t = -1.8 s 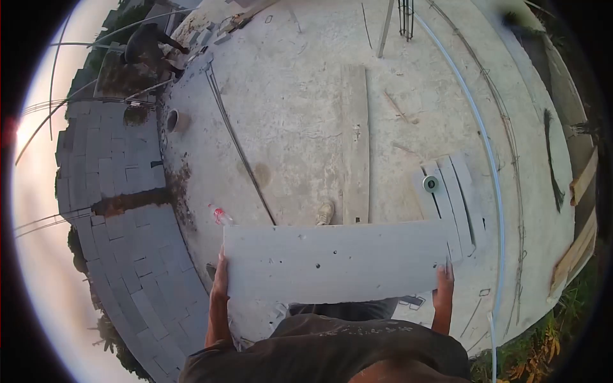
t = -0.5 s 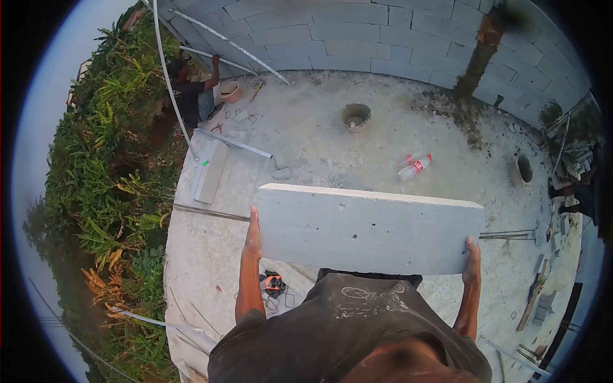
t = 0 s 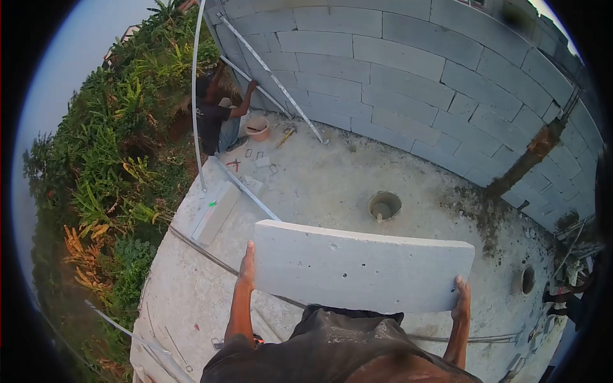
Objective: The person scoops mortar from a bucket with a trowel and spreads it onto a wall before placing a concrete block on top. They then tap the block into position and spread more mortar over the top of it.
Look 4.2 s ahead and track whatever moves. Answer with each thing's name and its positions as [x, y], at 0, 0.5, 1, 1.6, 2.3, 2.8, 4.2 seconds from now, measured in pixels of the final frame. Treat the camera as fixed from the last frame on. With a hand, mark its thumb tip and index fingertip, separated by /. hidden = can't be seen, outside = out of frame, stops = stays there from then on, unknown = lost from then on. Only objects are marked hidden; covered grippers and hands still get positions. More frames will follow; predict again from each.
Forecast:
light grey concrete block: [362, 269] [345, 68] outside outside outside outside outside
left hand: [248, 242]/[265, 239] [253, 49]/[266, 57] outside outside outside outside outside
right hand: [460, 277]/[457, 269] [460, 102]/[466, 107] outside outside outside outside outside

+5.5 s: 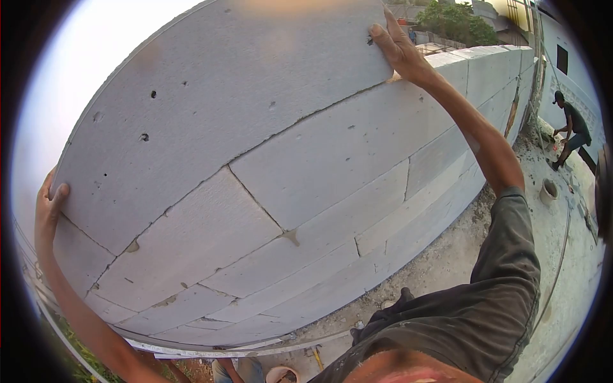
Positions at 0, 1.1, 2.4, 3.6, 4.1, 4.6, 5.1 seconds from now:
light grey concrete block: [196, 101] [177, 105] [169, 125] [182, 142] [185, 136] [181, 130] [184, 116]
left hand: [68, 186]/[57, 167] [67, 208]/[61, 172] [71, 213]/[57, 170] [70, 210]/[57, 176] [71, 207]/[57, 174] [71, 211]/[55, 178] [69, 202]/[57, 178]
right hand: [369, 28]/[381, 7] [372, 4]/[363, 12] outside outside outside outside outside

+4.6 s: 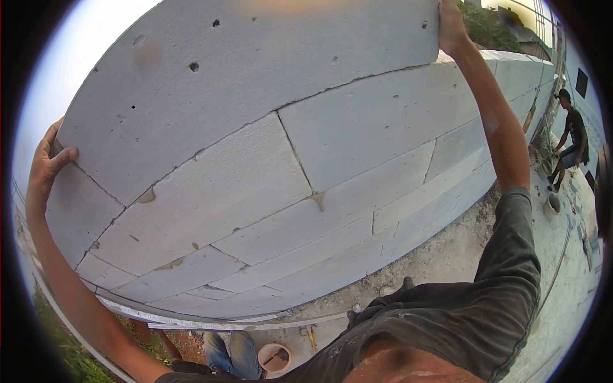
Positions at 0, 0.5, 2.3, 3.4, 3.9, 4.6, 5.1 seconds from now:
light grey concrete block: [230, 69] [226, 60] [244, 53] [224, 95] [226, 83] [230, 69] [233, 79]

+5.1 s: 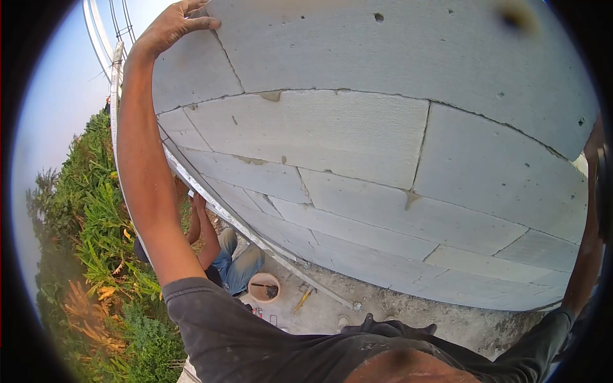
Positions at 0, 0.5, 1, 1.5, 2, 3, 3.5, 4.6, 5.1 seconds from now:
light grey concrete block: [402, 48] [404, 52] [398, 67] [428, 19] [428, 19] [428, 19] [428, 19] hidden hidden
mortar-caked bucket: hidden hidden hidden hidden outside outside outside outside [515, 372]
wooden-handled trowel: hidden hidden hidden hidden outside outside outside outside [498, 378]
left hand: [217, 27]/[202, 2] [217, 26]/outside [215, 27]/[209, 0] [310, 186]/[311, 153] [328, 308]/[327, 299] [418, 368]/[421, 351] [439, 371]/[435, 360] outside/[455, 376] [516, 367]/[528, 351]

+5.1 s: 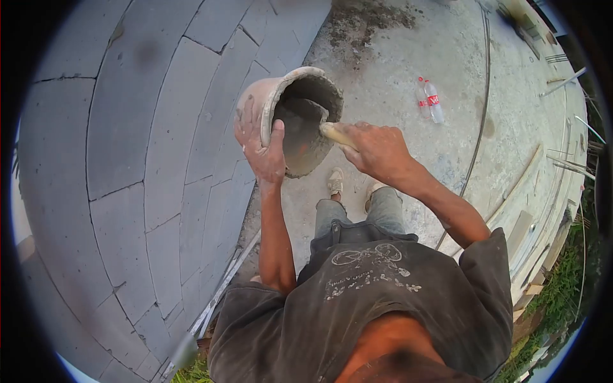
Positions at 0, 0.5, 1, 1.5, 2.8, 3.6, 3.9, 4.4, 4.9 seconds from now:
mortar-caked bucket: [295, 121] [258, 98] [288, 75] [262, 112] [282, 44] [269, 97] [274, 110] [274, 112] [258, 121]
wooden-handled trowel: [324, 125] [313, 111] [323, 50] [315, 116] [303, 44] [304, 72] [277, 132] [281, 69] [296, 75]
left hand: [280, 124]/[255, 101] [234, 116]/[197, 104] [262, 93]/[220, 99] [247, 144]/[199, 151] [272, 65]/[228, 97] [253, 144]/[212, 171] [263, 166]/[219, 186] [271, 145]/[221, 161] [258, 179]/[224, 211]
right hand: [349, 149]/[339, 125] [346, 100]/[332, 93] [382, 40]/[351, 31] [353, 86]/[339, 91] outside/[301, 9] [342, 14]/[327, 18] [331, 66]/[304, 81] [317, 27]/[302, 27] [335, 20]/[314, 34]

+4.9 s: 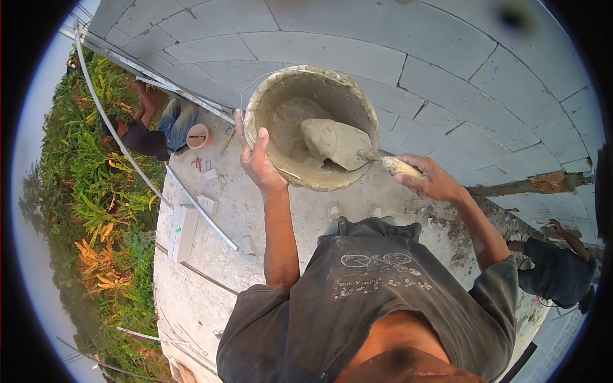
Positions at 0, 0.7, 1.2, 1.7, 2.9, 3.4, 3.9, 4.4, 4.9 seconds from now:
mortar-caked bucket: [311, 128] [289, 82] [277, 100] hidden [266, 76] [287, 78] [323, 53] [331, 33] [276, 129]
wooden-handled trowel: [362, 153] outside outside hidden [315, 71] [314, 113] [335, 52] hidden hidden
left hand: [266, 133]/[249, 112] [231, 98]/[245, 81] [232, 107]/[244, 95] unknown

